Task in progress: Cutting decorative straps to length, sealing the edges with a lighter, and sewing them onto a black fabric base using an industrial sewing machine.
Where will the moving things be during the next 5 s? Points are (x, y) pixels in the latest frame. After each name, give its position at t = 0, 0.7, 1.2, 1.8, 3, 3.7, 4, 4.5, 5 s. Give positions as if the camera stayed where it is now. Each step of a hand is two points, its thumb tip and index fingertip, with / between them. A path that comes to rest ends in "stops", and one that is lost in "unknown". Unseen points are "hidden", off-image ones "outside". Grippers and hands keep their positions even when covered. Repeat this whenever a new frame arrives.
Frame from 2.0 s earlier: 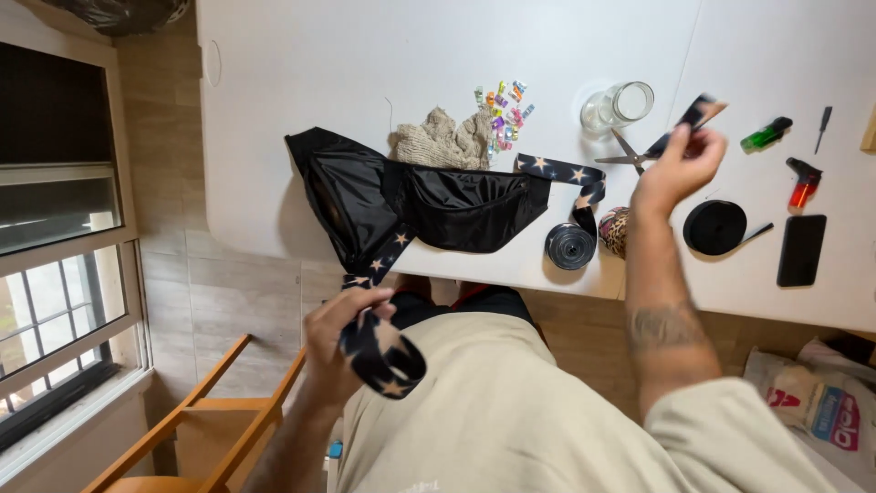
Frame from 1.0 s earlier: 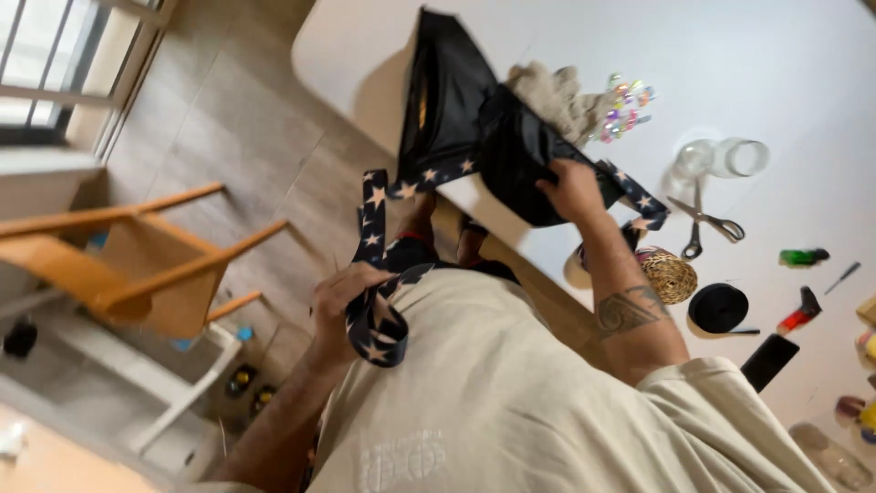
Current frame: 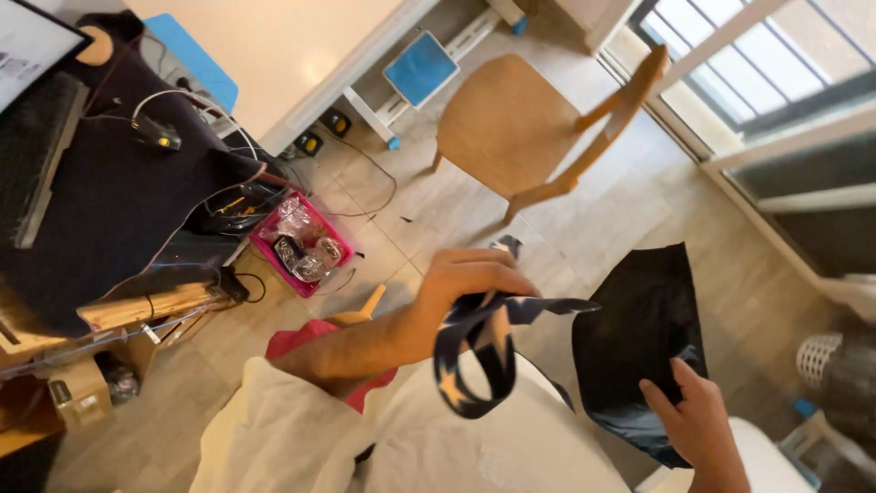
black zippered fabric pouch: (641, 349) (479, 124) (316, 35) (314, 22) stops
long star-patterned strap: (476, 342) outside outside outside stops
left hand: (528, 314)/(534, 302) outside outside outside outside outside outside outside outside
right hand: (646, 383)/(678, 395) (487, 129)/(492, 128) (329, 29)/(328, 29) (467, 76)/(469, 75) outside outside outside outside outside

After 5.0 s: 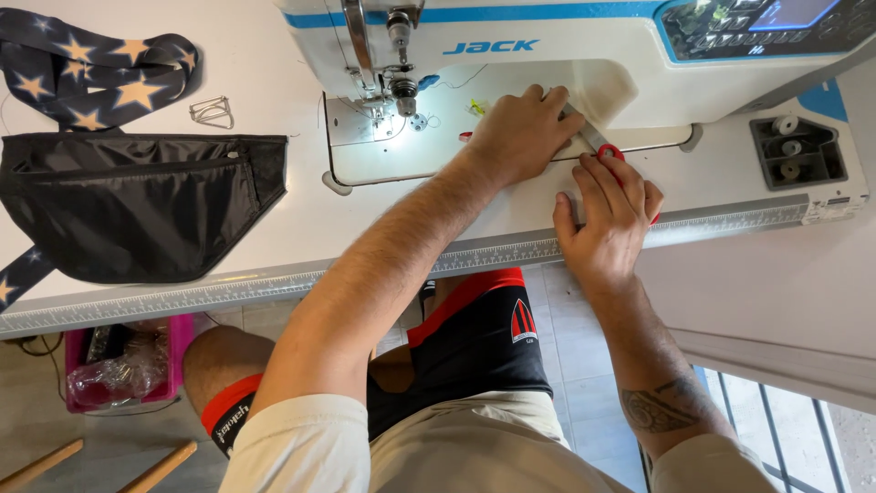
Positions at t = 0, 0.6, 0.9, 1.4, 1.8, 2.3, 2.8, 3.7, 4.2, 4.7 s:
bunch of colorful sewing clips: (475, 115) (478, 114) (458, 209) (419, 386) (376, 476) (398, 470) (403, 457) (387, 451) (369, 474) outside
left hand: (560, 138)/(566, 120) (564, 122)/(560, 122) (535, 104)/(529, 94) (432, 360)/(436, 372) (385, 467)/(390, 471) (410, 453)/(425, 452) (410, 421)/(442, 427) (390, 410)/(400, 423) (360, 441)/(385, 438) outside/(367, 480)
right hand: (566, 189)/(573, 171) (567, 197)/(573, 186) (574, 198)/(573, 190) (463, 161)/(499, 95) (448, 136)/(464, 125) (485, 91)/(487, 92) (512, 111)/(507, 118) (467, 130)/(459, 90) (505, 39)/(509, 57) (486, 66)/(509, 70)

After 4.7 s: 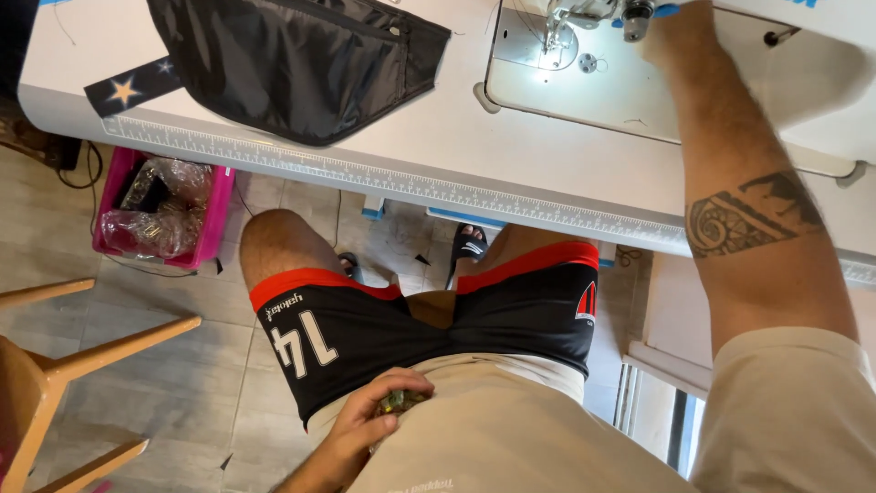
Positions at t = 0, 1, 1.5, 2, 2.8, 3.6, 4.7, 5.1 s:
bunch of colorful sewing clips: (400, 401) (422, 381) (288, 477) outside hidden outside outside outside
left hand: (396, 418)/(428, 390) (436, 347)/(448, 357) (302, 230)/(334, 230) outside unknown
right hand: (660, 25)/(687, 36) (454, 203)/(457, 147) (480, 149)/(461, 135) unknown

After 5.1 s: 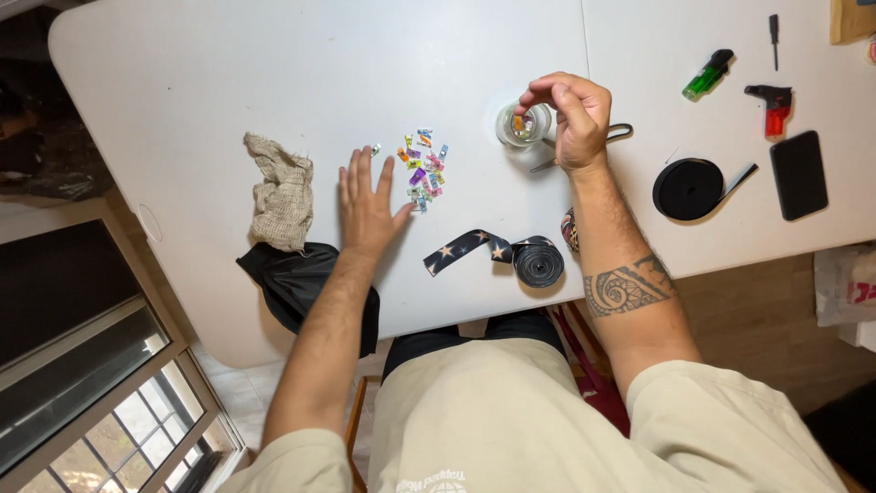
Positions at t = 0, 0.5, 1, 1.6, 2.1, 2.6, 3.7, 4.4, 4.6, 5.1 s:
pile of colorful sewing clips: (423, 170) (470, 171) (454, 169) (528, 216) (534, 123) (525, 120) (527, 124) hidden hidden hidden
clear glass jar: (521, 125) (521, 125) (521, 125) (521, 125) (521, 125) (521, 125) (521, 125) (575, 86) (628, 49) (637, 70)
left hand: (412, 202)/(383, 152) (476, 176)/(469, 168) (454, 159)/(454, 156) (541, 207)/(538, 194) (472, 196)/(432, 144) (477, 167)/(464, 178) (402, 96)/(404, 92) (579, 111)/(599, 58) (622, 74)/(631, 42) (480, 308)/(481, 283)
right hand: (559, 88)/(536, 90) (544, 247)/(536, 254) (523, 221)/(506, 220) (528, 170)/(512, 171) (557, 73)/(539, 99) (542, 88)/(531, 110) (560, 81)/(537, 100) (636, 324)/(619, 338) (651, 337)/(635, 348) (592, 334)/(589, 321)

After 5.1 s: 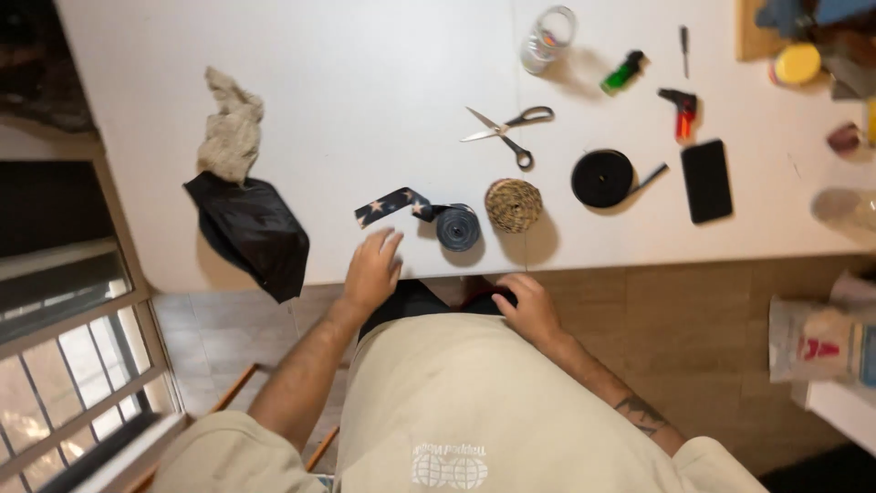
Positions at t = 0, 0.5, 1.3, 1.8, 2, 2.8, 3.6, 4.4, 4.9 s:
roll of star-patterned strap: (457, 227) (446, 214) (426, 212) (412, 212) (403, 229) (397, 275) (440, 278) (473, 265) (456, 256)
left hand: (402, 254)/(404, 227) (380, 290)/(378, 269) (357, 234)/(346, 230) (403, 226)/(398, 184) (396, 261)/(386, 208) (383, 266)/(381, 250) (427, 239)/(449, 228) (453, 241)/(457, 250) (426, 236)/(440, 231)
right hand: (499, 291)/(498, 278) (453, 218)/(425, 195) (433, 227)/(410, 203) (395, 234)/(408, 200) (404, 257)/(408, 216) (388, 296)/(402, 267) (591, 154)/(592, 153) (589, 145)/(593, 149) (558, 136)/(556, 136)

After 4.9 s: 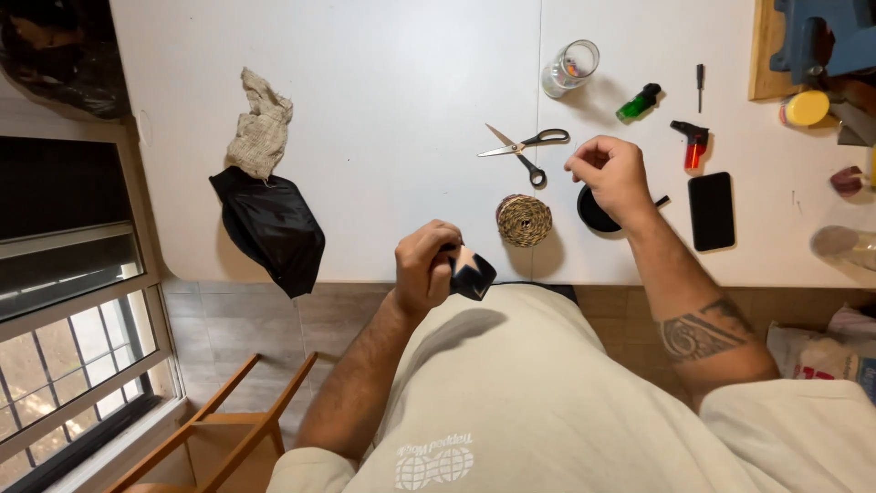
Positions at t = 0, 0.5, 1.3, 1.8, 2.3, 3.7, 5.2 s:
roll of star-patterned strap: (469, 273) (431, 296) (420, 323) (440, 326) (429, 328) (647, 148) (605, 182)
roll of leopard-print strap: (523, 220) (523, 220) (523, 220) (523, 220) (523, 220) (523, 220) (450, 224)
left hand: (444, 252)/(457, 249) (413, 270)/(432, 264) (408, 281)/(422, 292) (426, 283)/(437, 296) (412, 280)/(435, 292) (455, 274)/(442, 251) (424, 241)/(426, 235)
right hand: (572, 164)/(570, 163) (440, 260)/(426, 278) (404, 271)/(411, 280) (442, 275)/(436, 277) (418, 294)/(422, 293) (630, 174)/(656, 168) (489, 207)/(460, 219)

